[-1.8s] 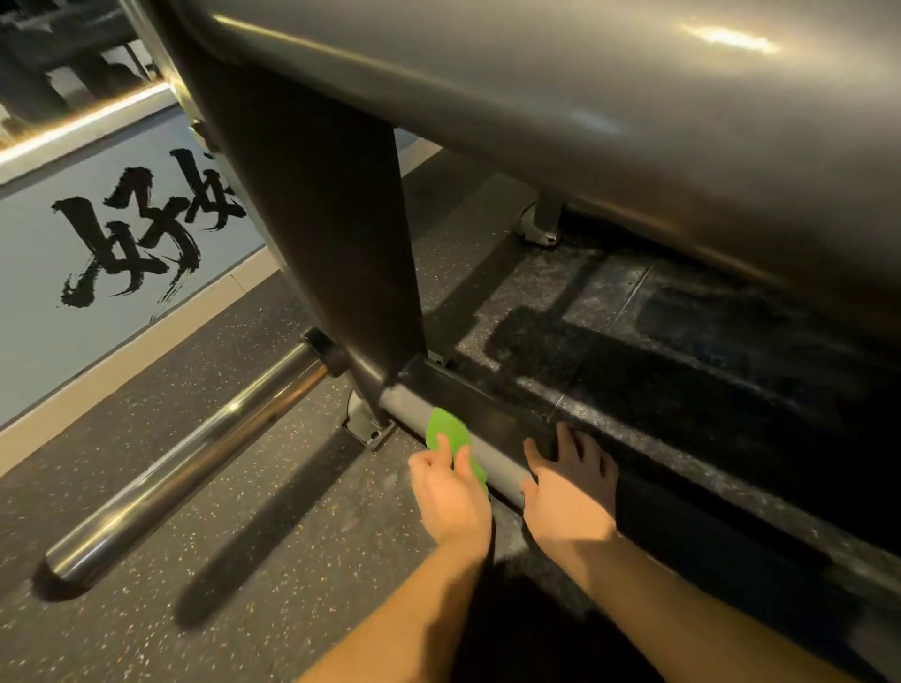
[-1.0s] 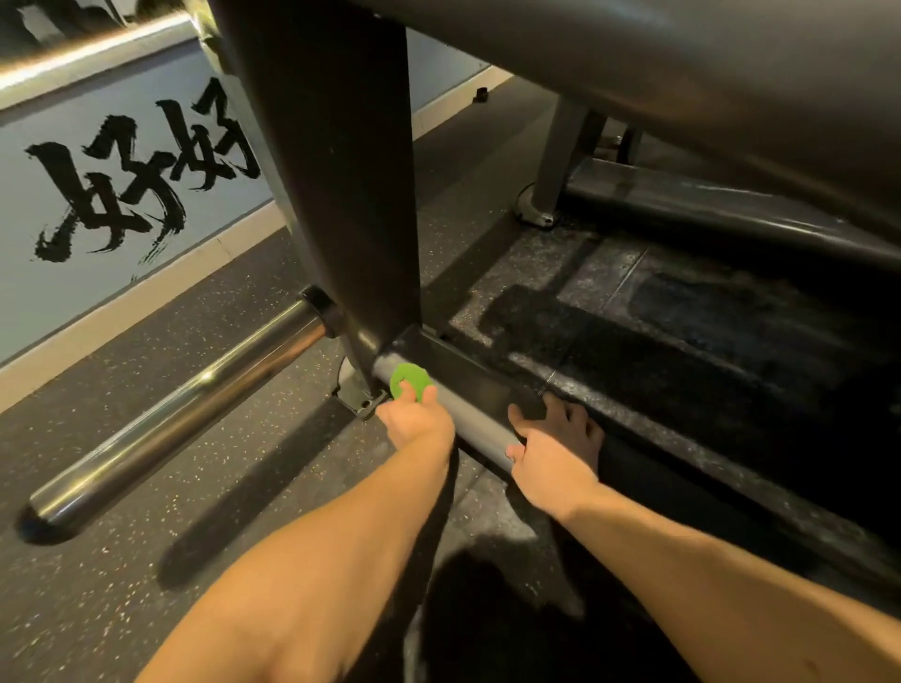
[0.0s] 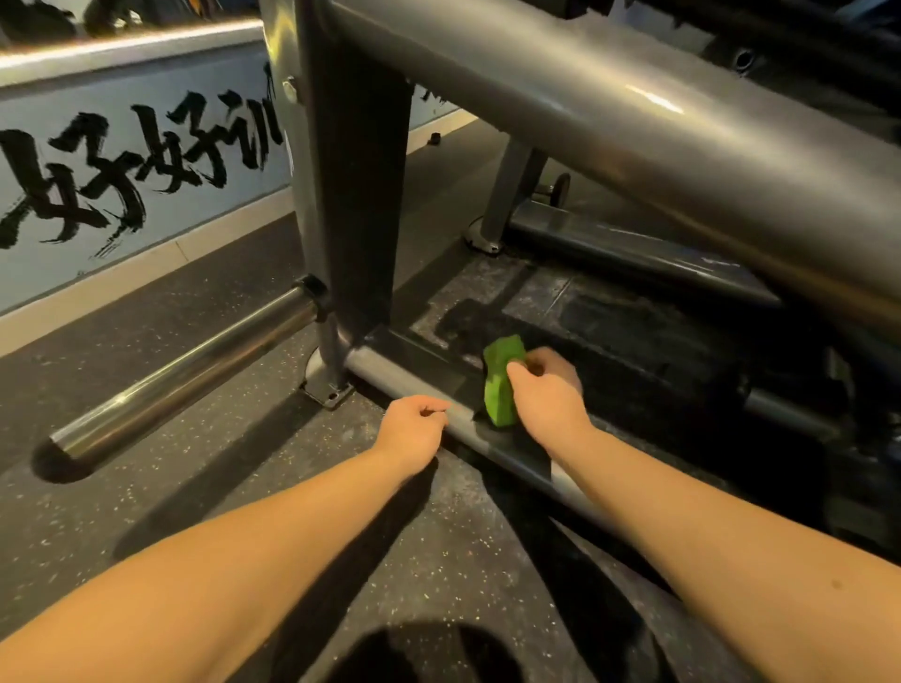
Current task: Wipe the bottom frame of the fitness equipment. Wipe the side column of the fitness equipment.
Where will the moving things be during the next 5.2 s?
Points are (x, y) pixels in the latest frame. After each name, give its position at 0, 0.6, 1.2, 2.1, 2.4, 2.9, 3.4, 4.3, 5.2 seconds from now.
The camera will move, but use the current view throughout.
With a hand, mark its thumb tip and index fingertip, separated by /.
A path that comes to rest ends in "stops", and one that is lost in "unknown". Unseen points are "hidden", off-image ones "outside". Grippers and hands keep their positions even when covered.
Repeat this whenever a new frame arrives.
green cleaning cloth: (501, 379) (471, 393) (514, 420) (477, 442) (535, 471) (523, 421) (588, 530) (499, 471) (498, 549)
left hand: (439, 418)/(448, 409) (439, 405)/(414, 375) (438, 406)/(416, 376) (439, 409)/(424, 381) (458, 420)/(454, 402) (494, 424)/(484, 408) (523, 448)/(523, 442) (462, 440)/(482, 446) (465, 519)/(460, 519)
right hand: (514, 361)/(512, 363) (471, 408)/(478, 390) (528, 425)/(524, 418) (486, 464)/(477, 412) (548, 496)/(545, 449) (533, 423)/(539, 412) (599, 528)/(595, 501) (512, 454)/(519, 452) (511, 550)/(530, 557)

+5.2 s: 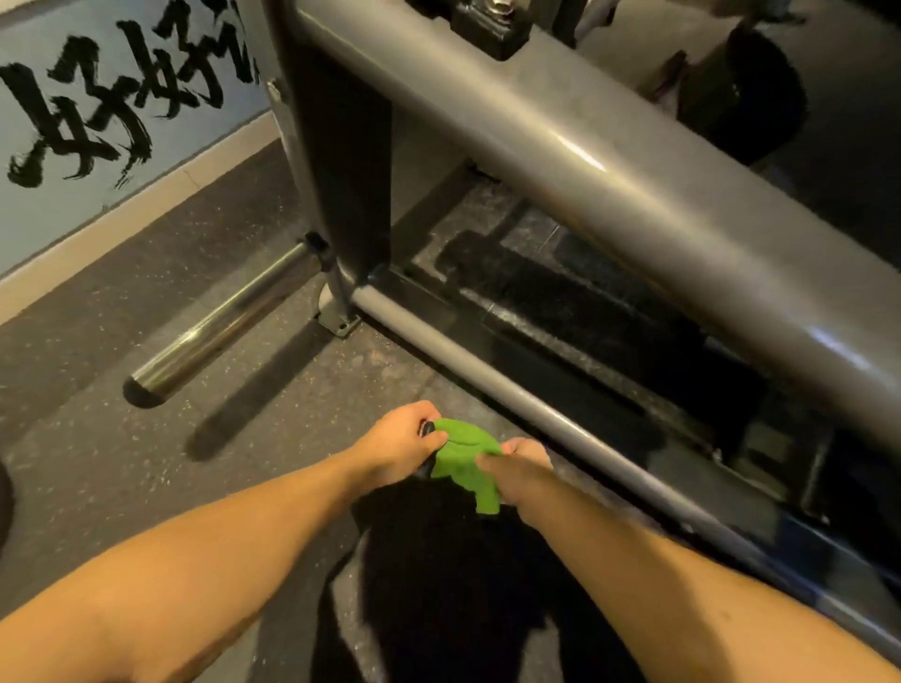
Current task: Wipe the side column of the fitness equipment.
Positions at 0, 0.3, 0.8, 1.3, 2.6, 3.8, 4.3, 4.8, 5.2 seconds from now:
green cleaning cloth: (466, 459) (487, 483) (465, 468) (465, 435) hidden hidden hidden hidden hidden
left hand: (443, 438)/(438, 438) (459, 479)/(463, 468) (460, 480)/(465, 468) (448, 421)/(467, 406) unknown
right hand: (477, 460)/(490, 466) (498, 482)/(503, 481) (482, 448)/(467, 452) (497, 438)/(481, 418) unknown

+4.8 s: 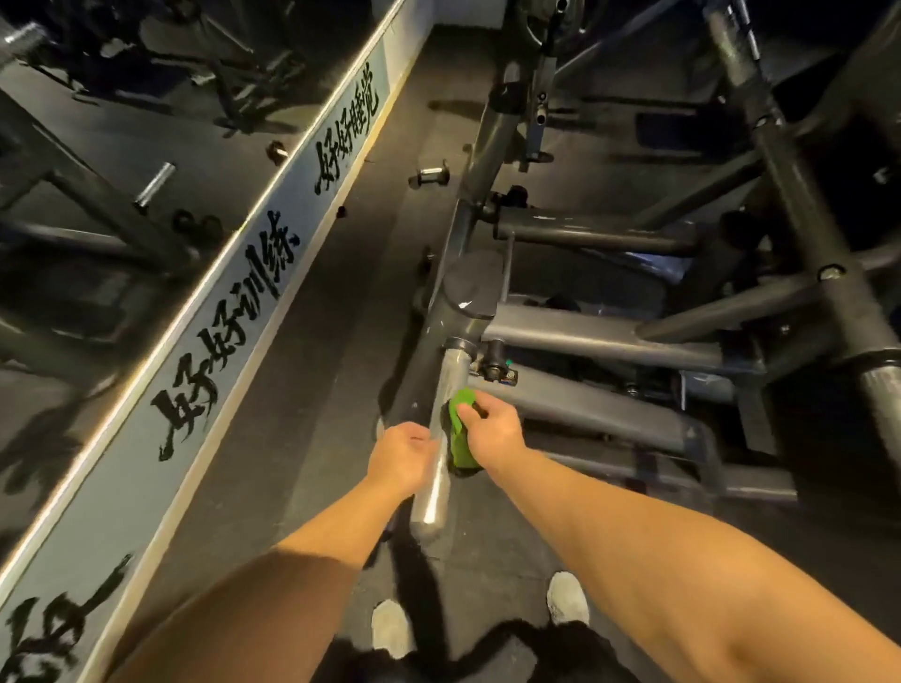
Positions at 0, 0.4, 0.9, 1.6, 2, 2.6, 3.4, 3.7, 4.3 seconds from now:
green cleaning cloth: (462, 428) (437, 439) (447, 362) (451, 362) (447, 403) (436, 490) (437, 520) (411, 451) (433, 421)
left hand: (431, 444)/(433, 440) (417, 467)/(418, 458) (425, 462)/(423, 450) (424, 466)/(421, 453) (422, 465)/(420, 454) (411, 483)/(414, 478) (409, 488)/(409, 494) (411, 412)/(420, 428) (435, 398)/(436, 406)
right hand: (464, 407)/(463, 399) (437, 437)/(443, 427) (449, 354)/(464, 357) (450, 354)/(466, 361) (450, 383)/(464, 391) (436, 478)/(450, 479) (440, 497)/(462, 507) (421, 434)/(424, 428) (441, 413)/(440, 401)

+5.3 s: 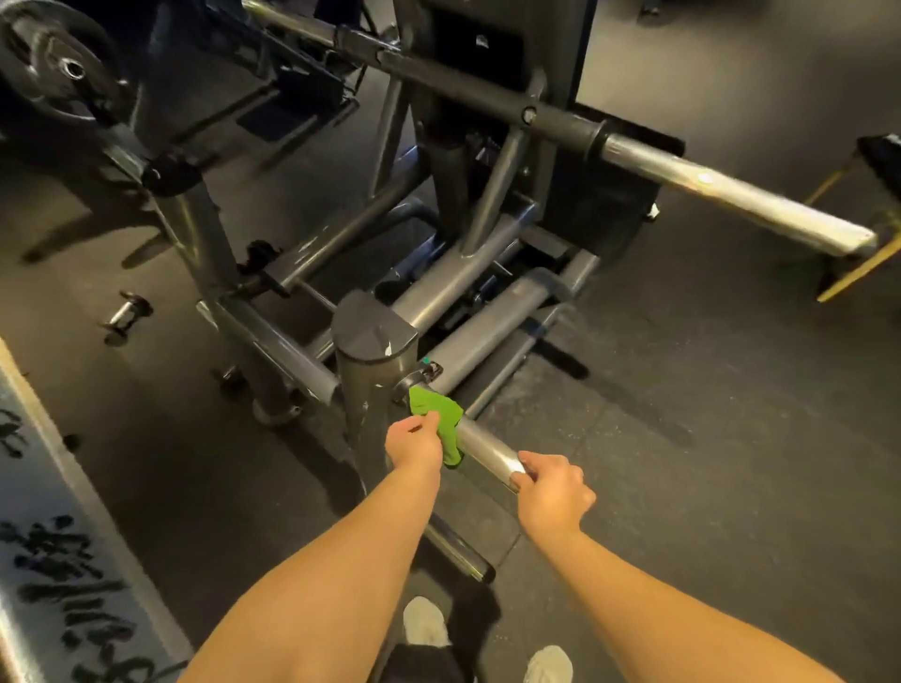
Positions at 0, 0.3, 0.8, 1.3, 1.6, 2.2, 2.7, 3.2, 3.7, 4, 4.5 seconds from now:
green cleaning cloth: (438, 420) (432, 412) (488, 456) (445, 416) (490, 453) (531, 540) (558, 505) (526, 480) (516, 475) (521, 478) (527, 487)
left hand: (438, 417)/(440, 426) (428, 394)/(409, 421) (491, 440)/(476, 459) (450, 396)/(426, 423) (500, 436)/(472, 456) (539, 519)/(528, 528) (485, 471)/(483, 477) (474, 450)/(461, 426) (464, 443)/(461, 425) stops
right hand: (521, 469)/(516, 454) (522, 467)/(524, 453) (537, 489)/(543, 469) (543, 500)/(556, 480) (566, 524)/(566, 494) (567, 524)/(552, 538) (563, 496)/(579, 506) (521, 483)/(543, 467) (519, 480)/(515, 464) (522, 481)/(532, 476) (531, 522)/(535, 480)

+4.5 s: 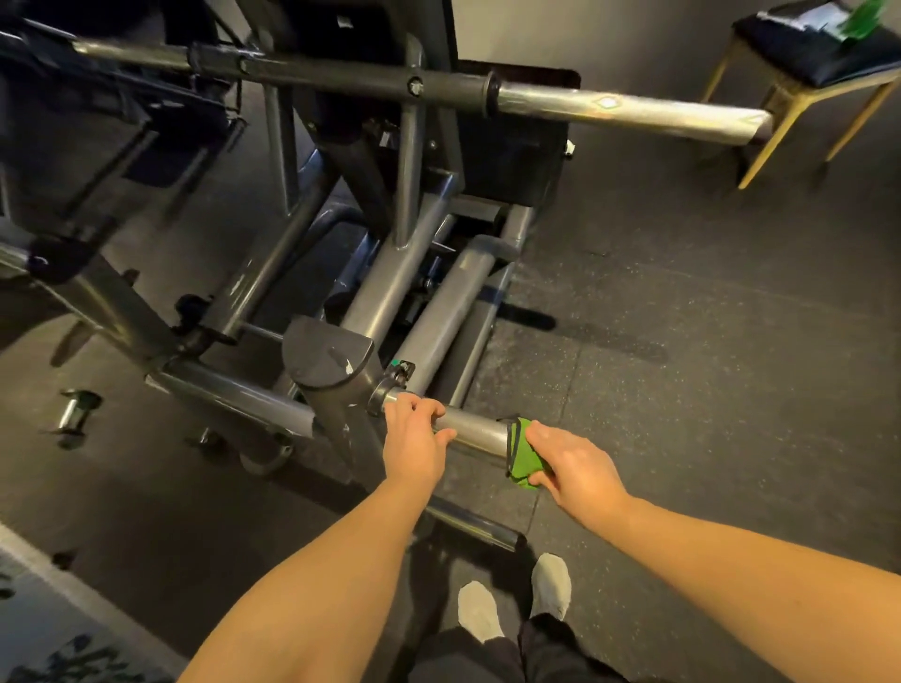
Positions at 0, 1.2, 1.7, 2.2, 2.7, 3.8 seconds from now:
green cleaning cloth: (524, 452) (400, 366) (321, 421) (312, 437) (337, 429) (346, 334)
left hand: (450, 429)/(444, 413) (270, 360)/(280, 371) (297, 416)/(304, 386) (292, 438)/(295, 423) (288, 383)/(283, 367) (304, 325)/(311, 319)
right hand: (538, 484)/(530, 444) (410, 359)/(403, 383) (338, 395)/(334, 401) (313, 437)/(358, 410) (344, 419)/(343, 422) (333, 352)/(340, 340)

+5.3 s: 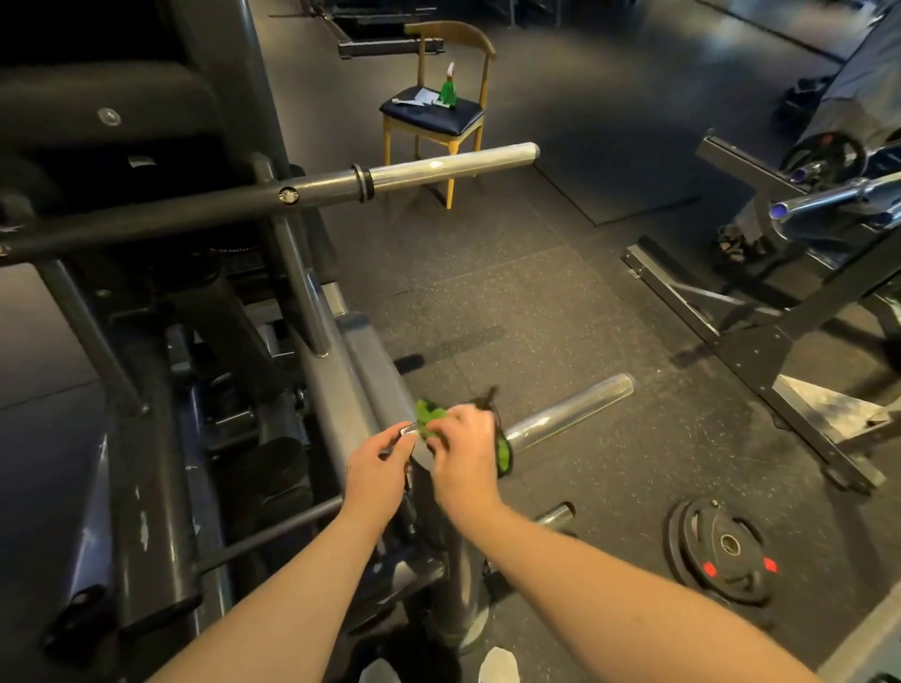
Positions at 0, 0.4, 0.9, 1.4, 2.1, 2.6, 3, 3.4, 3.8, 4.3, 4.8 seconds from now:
green cleaning cloth: (439, 421) (451, 403) (446, 427) (542, 424) (553, 426) (554, 414) (512, 499) (553, 529) (550, 568) (538, 584) (519, 604)
left hand: (408, 434)/(412, 420) (400, 433)/(407, 422) (397, 433)/(407, 422) (454, 446)/(439, 417) (494, 459)/(466, 426) (495, 458)/(466, 424) (493, 462)/(465, 430) (544, 531)/(531, 493) (540, 563)/(529, 567) (515, 578)/(515, 581) (478, 611)/(482, 604)
right hand: (433, 436)/(426, 432) (457, 422)/(448, 413) (454, 450)/(445, 440) (547, 416)/(544, 407) (558, 411)/(555, 411) (552, 421)/(546, 416) (518, 477)/(514, 469) (568, 526)/(556, 499) (570, 564)/(556, 528) (562, 617)/(553, 602) (530, 585)/(535, 595)

